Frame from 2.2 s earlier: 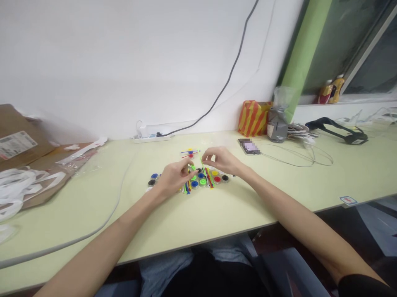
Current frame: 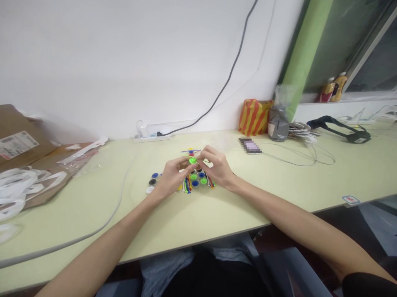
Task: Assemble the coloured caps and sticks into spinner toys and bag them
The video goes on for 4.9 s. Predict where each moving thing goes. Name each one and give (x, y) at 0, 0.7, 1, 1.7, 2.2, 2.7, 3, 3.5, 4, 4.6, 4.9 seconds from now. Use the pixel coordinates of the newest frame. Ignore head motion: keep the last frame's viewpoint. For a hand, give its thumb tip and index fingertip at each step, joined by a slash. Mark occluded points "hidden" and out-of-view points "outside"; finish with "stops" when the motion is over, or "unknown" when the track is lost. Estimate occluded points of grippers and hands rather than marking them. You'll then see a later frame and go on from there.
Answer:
left hand: (200, 166)/(200, 163) (198, 164)/(201, 165) (197, 164)/(199, 167) (196, 167)/(195, 166) (173, 157)/(175, 145) (178, 161)/(183, 149) (183, 164)/(189, 153) (192, 164)/(195, 155) (197, 168)/(196, 165) (199, 171)/(194, 173) (198, 172)/(191, 174)
right hand: (200, 159)/(200, 165) (199, 161)/(192, 163) (199, 161)/(193, 163) (191, 163)/(192, 164) (196, 160)/(196, 160) (207, 157)/(205, 157) (219, 173)/(220, 171) (213, 160)/(215, 159) (217, 160)/(216, 160) (221, 171)/(220, 171) (220, 168)/(218, 168)

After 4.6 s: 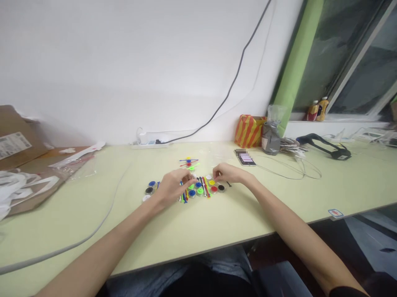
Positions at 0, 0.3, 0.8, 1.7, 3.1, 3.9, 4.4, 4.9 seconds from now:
white cap: (216, 179) (216, 177) (193, 170) (194, 172) (189, 174) stops
white stick: (192, 179) (193, 179) (192, 169) (192, 169) (187, 175) (190, 176) (187, 176) (186, 175)
left hand: (197, 181)/(192, 183) (196, 182)/(189, 184) (191, 175)/(191, 173) (192, 176)/(192, 175) (192, 177)/(195, 173) (193, 180)/(192, 175) (194, 177)/(194, 174) (192, 176)/(193, 176)
right hand: (218, 181)/(216, 182) (217, 178)/(215, 179) (193, 167)/(196, 166) (190, 172)/(191, 172) (190, 176)/(194, 174) stops

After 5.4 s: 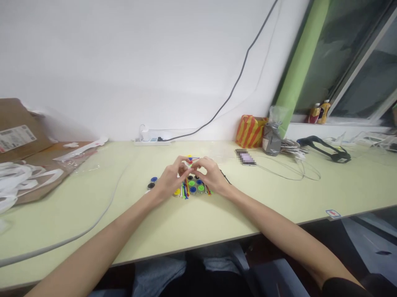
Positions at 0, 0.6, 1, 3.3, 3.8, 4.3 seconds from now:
left hand: (192, 169)/(190, 164) (178, 164)/(179, 150) (179, 166)/(183, 155) unknown
right hand: (191, 171)/(192, 172) (199, 167)/(198, 169) (198, 167)/(197, 161) unknown

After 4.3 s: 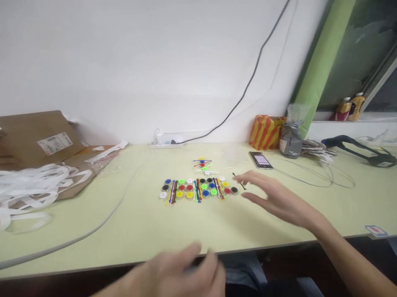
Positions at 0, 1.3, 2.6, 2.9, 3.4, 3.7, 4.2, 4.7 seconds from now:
black cap: (234, 190) (212, 177) (206, 168) (207, 170) (207, 173) (207, 175) (207, 167) (228, 152)
black stick: (239, 181) (215, 176) (208, 165) (208, 168) (208, 172) (208, 174) (209, 167) (227, 152)
left hand: (224, 295)/(227, 282) (216, 181)/(217, 174) (212, 174)/(210, 168) (212, 174)/(212, 169) (211, 177)/(213, 172) (212, 178)/(213, 173) (208, 175)/(207, 162) (205, 169)/(209, 161)
right hand: (244, 193)/(239, 189) (212, 180)/(217, 179) (211, 162)/(210, 167) (211, 166)/(211, 171) (210, 170)/(213, 172) (208, 170)/(216, 173) (210, 167)/(209, 168) (229, 152)/(228, 153)

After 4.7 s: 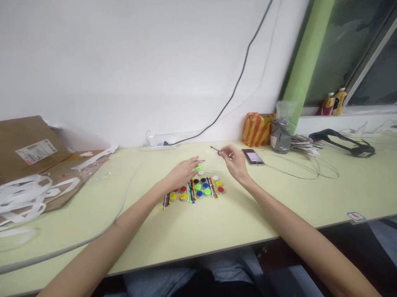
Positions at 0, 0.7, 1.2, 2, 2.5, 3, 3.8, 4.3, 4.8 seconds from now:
black cap: (220, 153) (214, 162) (203, 169) stops
black stick: (219, 152) (213, 162) (202, 169) stops
clear plastic bag: hidden hidden hidden (229, 156) (197, 153) (198, 158) (192, 157) (179, 142) (188, 153)
clear plastic bag: hidden hidden hidden (230, 156) (197, 153) (204, 157) (214, 153) (225, 157) (224, 156)
left hand: (198, 170)/(202, 162) (203, 162)/(200, 155) (191, 147)/(193, 140) (193, 174)/(200, 163) (194, 155)/(207, 155) (187, 166)/(194, 158) (186, 162)/(185, 168) (176, 157)/(171, 154) (185, 162)/(180, 158)
right hand: (221, 152)/(221, 154) (214, 162)/(213, 164) (204, 169)/(202, 170) (233, 148)/(231, 150) (195, 178)/(187, 180) (213, 156)/(209, 145) (223, 148)/(221, 151) (235, 156)/(240, 154) (201, 170)/(189, 164)

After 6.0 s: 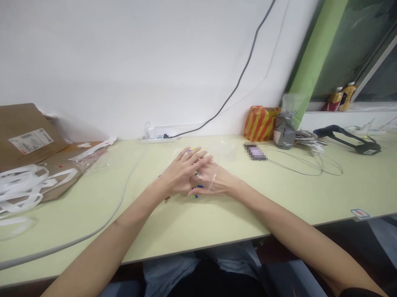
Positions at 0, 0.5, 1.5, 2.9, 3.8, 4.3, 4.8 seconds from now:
green cap: (192, 158) (192, 158) (192, 158) (192, 158) (193, 158) (194, 158) (200, 125)
green stick: (192, 157) (192, 157) (192, 157) (192, 157) (194, 157) (194, 157) (199, 125)
black cap: (203, 164) (203, 164) (190, 160) (168, 155) (186, 176) (181, 162) (186, 172)
black stick: (203, 163) (203, 163) (191, 160) (167, 152) (184, 177) (181, 160) (185, 172)
clear plastic bag: (200, 171) (189, 157) (190, 157) (171, 142) (188, 156) (177, 148) (185, 153)
left hand: (197, 179)/(213, 159) (187, 170)/(188, 142) (190, 166)/(196, 145) (178, 157)/(167, 138) (192, 171)/(199, 150) (184, 166)/(180, 143) (193, 171)/(195, 152)
right hand: (188, 195)/(188, 183) (213, 160)/(210, 156) (200, 160)/(200, 163) (202, 157)/(201, 159) (181, 129)/(182, 130) (202, 154)/(196, 153) (210, 118)/(205, 122)

